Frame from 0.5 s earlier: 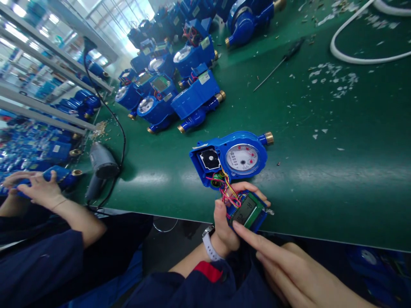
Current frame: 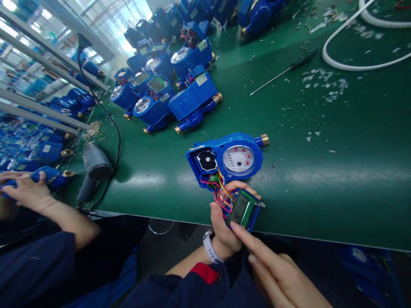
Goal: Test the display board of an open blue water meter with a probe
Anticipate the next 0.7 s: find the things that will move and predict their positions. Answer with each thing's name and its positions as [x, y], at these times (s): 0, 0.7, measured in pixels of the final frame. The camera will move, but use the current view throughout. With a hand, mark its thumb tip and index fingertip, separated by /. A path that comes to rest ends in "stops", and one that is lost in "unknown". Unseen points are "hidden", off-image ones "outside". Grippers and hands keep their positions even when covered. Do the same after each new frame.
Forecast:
left hand: [211, 199]/[245, 189] [216, 199]/[254, 194]
right hand: [251, 256]/[226, 226] [266, 256]/[239, 230]

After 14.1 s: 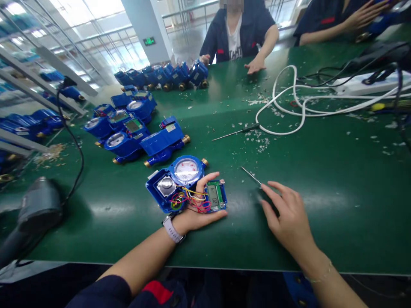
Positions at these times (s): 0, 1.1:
green LCD display board in blue housing: [216, 195] [225, 178]
thin metal screwdriver probe with dark handle: [261, 185] [273, 191]
left hand: [226, 215]/[215, 176] [234, 183]/[217, 156]
right hand: [264, 199]/[261, 186] [290, 224]/[286, 210]

